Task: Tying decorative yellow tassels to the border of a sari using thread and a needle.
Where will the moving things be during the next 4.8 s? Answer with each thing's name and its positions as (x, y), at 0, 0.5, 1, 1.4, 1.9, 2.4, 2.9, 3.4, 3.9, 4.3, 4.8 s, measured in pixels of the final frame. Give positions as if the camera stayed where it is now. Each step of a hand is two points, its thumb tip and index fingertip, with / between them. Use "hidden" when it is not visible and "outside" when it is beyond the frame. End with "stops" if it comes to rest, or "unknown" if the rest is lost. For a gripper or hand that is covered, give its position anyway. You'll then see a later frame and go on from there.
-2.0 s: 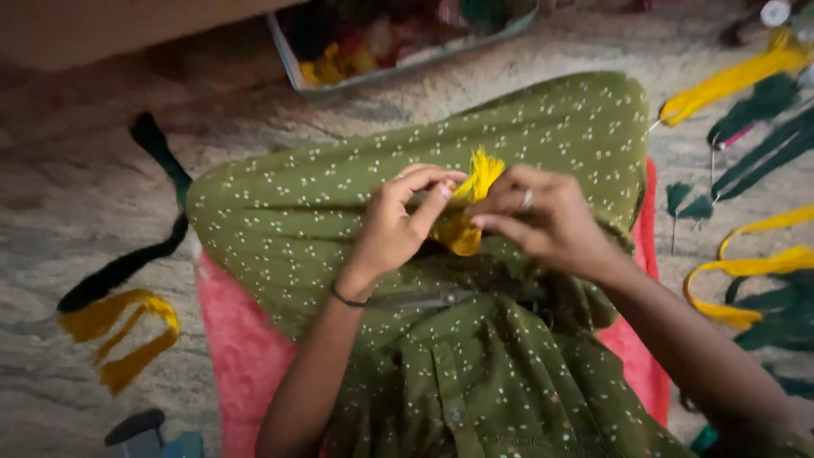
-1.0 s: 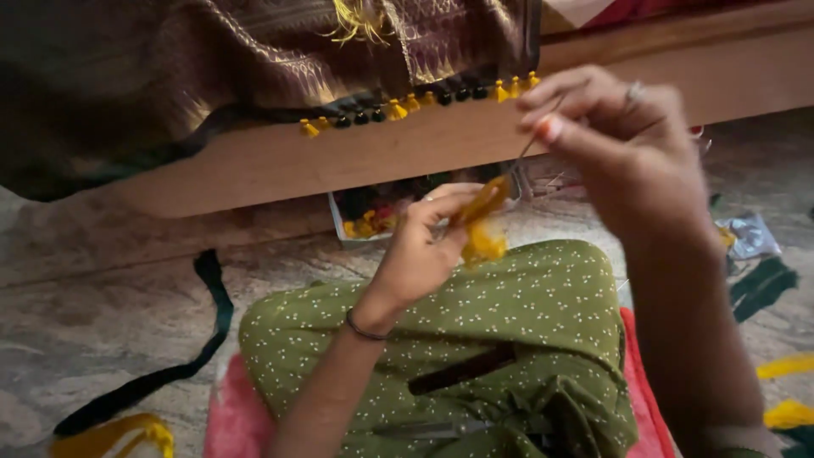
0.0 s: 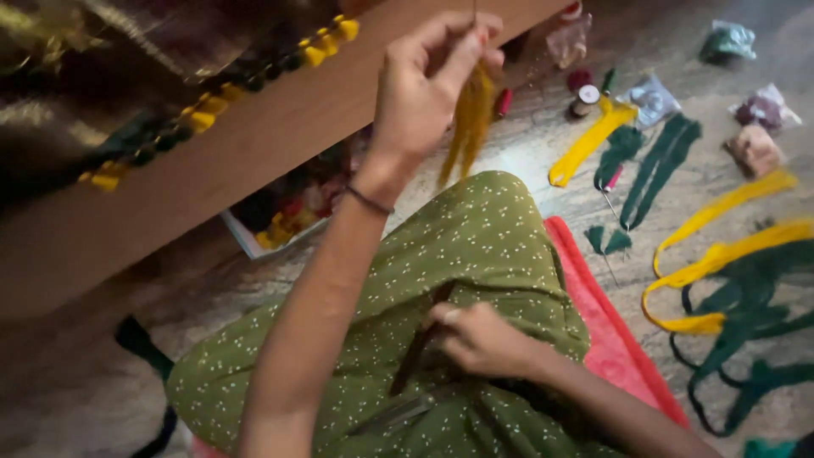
yellow thread bundle with needle: (471, 121) (540, 205) (552, 214) (525, 223) (528, 225) (520, 227) (516, 225) (517, 215) (529, 212) (523, 219) (503, 230)
dark brown comb: (420, 341) (587, 204) (605, 186) (619, 171) (576, 183) (593, 176) (609, 170) (566, 179) (519, 239) (497, 273) (524, 232)
left hand: (478, 44)/(492, 34) (500, 243)/(509, 242) (501, 260)/(512, 256) (474, 271)/(484, 271) (471, 277)/(481, 273) (466, 280)/(476, 275) (447, 268)/(457, 262) (457, 265)/(465, 256) (463, 265)/(472, 255) (455, 267)/(464, 257) (430, 273)/(437, 262)
right hand: (455, 342)/(437, 320) (586, 237)/(594, 217) (570, 250)/(564, 229) (609, 184)/(623, 159) (575, 221)/(578, 216) (566, 224)/(571, 212) (603, 207)/(607, 191) (581, 223)/(581, 209) (575, 239)/(567, 228) (548, 261)/(542, 257) (565, 256)/(555, 239)

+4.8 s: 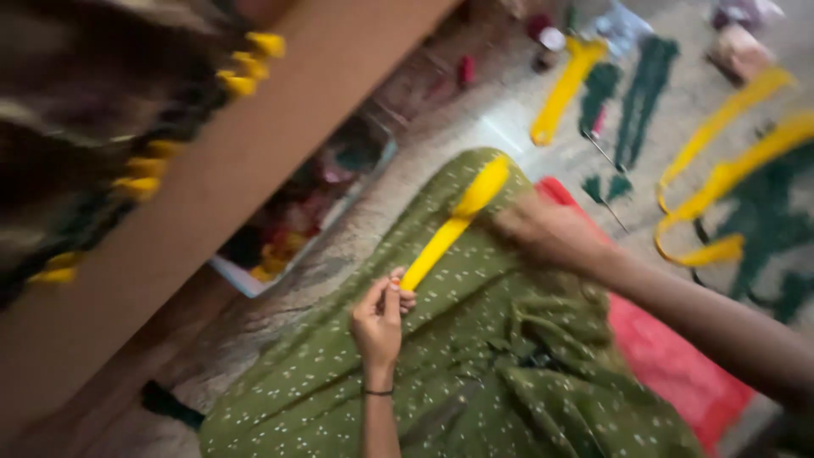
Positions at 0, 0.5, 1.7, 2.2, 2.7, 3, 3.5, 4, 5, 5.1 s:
yellow thread bundle with needle: (455, 224) (432, 217) (427, 233) (415, 234) (362, 280) (271, 318) (153, 332) (119, 334) (108, 353) (108, 351)
dark brown comb: (481, 219) (491, 158) (438, 249) (436, 249) (409, 349) stops
maroon and gold sari: (89, 114) (89, 114) (89, 114) (89, 114) (89, 114) (89, 114) (89, 114) outside outside outside
left hand: (391, 283)/(397, 270) (382, 284)/(388, 271) (374, 283)/(370, 271) (367, 289)/(363, 280) (289, 318)/(313, 305) (216, 324)/(214, 311) (3, 327)/(32, 307) outside/(16, 324) outside outside
right hand: (522, 237)/(509, 221) (507, 197)/(511, 192) (494, 238)/(474, 226) (483, 258)/(465, 243) (392, 308)/(387, 300) (232, 301)/(230, 292) (93, 301)/(91, 296) (58, 313)/(52, 305) (50, 324)/(45, 318) (53, 324)/(49, 318)

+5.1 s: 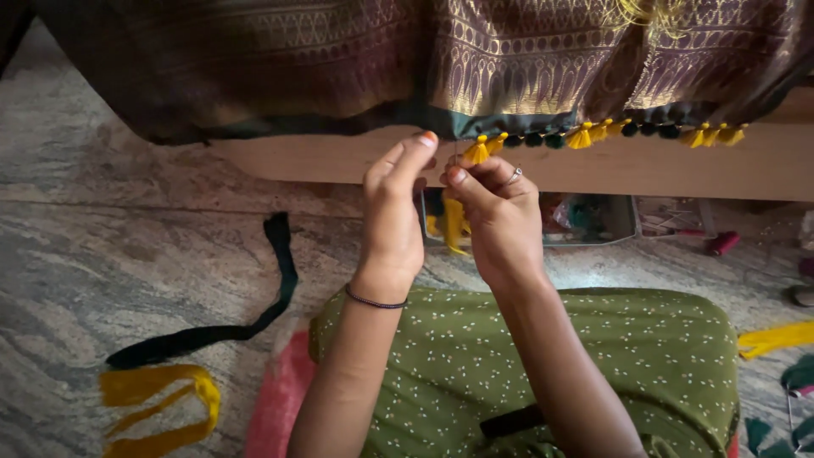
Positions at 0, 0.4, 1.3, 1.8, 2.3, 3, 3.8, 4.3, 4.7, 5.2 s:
yellow thread bundle with needle: (454, 221) (459, 225) (450, 228) (465, 228) (455, 237) (470, 222) (457, 222) (462, 231) (455, 218) (475, 225)
maroon and gold sari: (432, 64) (438, 60) (442, 62) (440, 60) (435, 61) (439, 61) (437, 57) (436, 57) (440, 56) (433, 38)
left hand: (428, 140)/(439, 148) (443, 141)/(453, 145) (444, 143)/(454, 147) (443, 146)/(452, 148) (436, 144)/(440, 156) (443, 146)/(449, 150) (442, 143)/(445, 153) (444, 141)/(449, 151) (445, 143)/(449, 155) (455, 149)/(464, 141)
right hand: (457, 172)/(458, 165) (462, 172)/(464, 170) (462, 167)/(460, 154) (458, 177)/(459, 173) (455, 168)/(452, 158) (465, 173)/(468, 168) (453, 175)/(455, 168) (456, 172)/(458, 165) (461, 158)/(462, 143) (484, 125)/(489, 117)

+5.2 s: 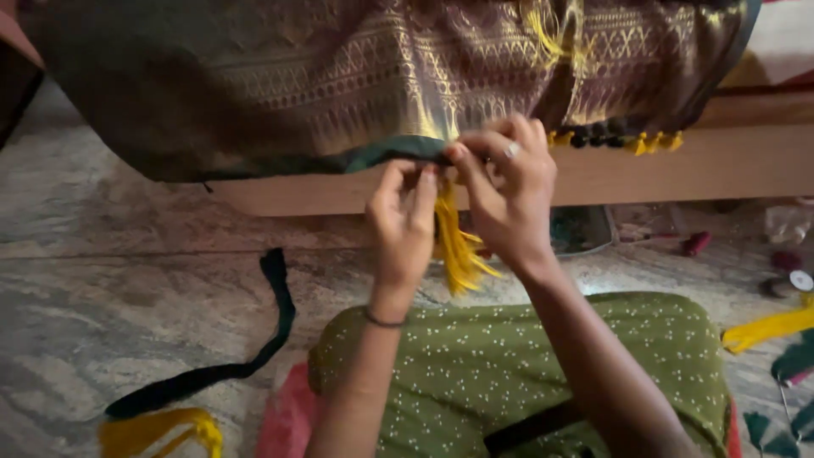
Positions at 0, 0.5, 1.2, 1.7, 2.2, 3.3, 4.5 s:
yellow thread bundle with needle: (457, 242) (448, 256) (444, 247) (430, 144) (425, 208) (420, 229) (449, 246)
dark brown comb: (534, 426) (534, 426) (534, 426) (534, 426) (534, 426) (534, 426) (502, 326)
maroon and gold sari: (401, 79) (361, 93) (353, 92) (375, 97) (373, 99) (396, 110) (374, 138)
left hand: (430, 173)/(438, 166) (427, 196)/(437, 177) (403, 191)/(426, 186) (405, 199)/(435, 185) (413, 192)/(406, 170) (406, 204)/(415, 209) (438, 200)/(448, 199)
right hand: (454, 150)/(457, 142) (438, 160)/(436, 157) (420, 110)/(416, 112) unknown

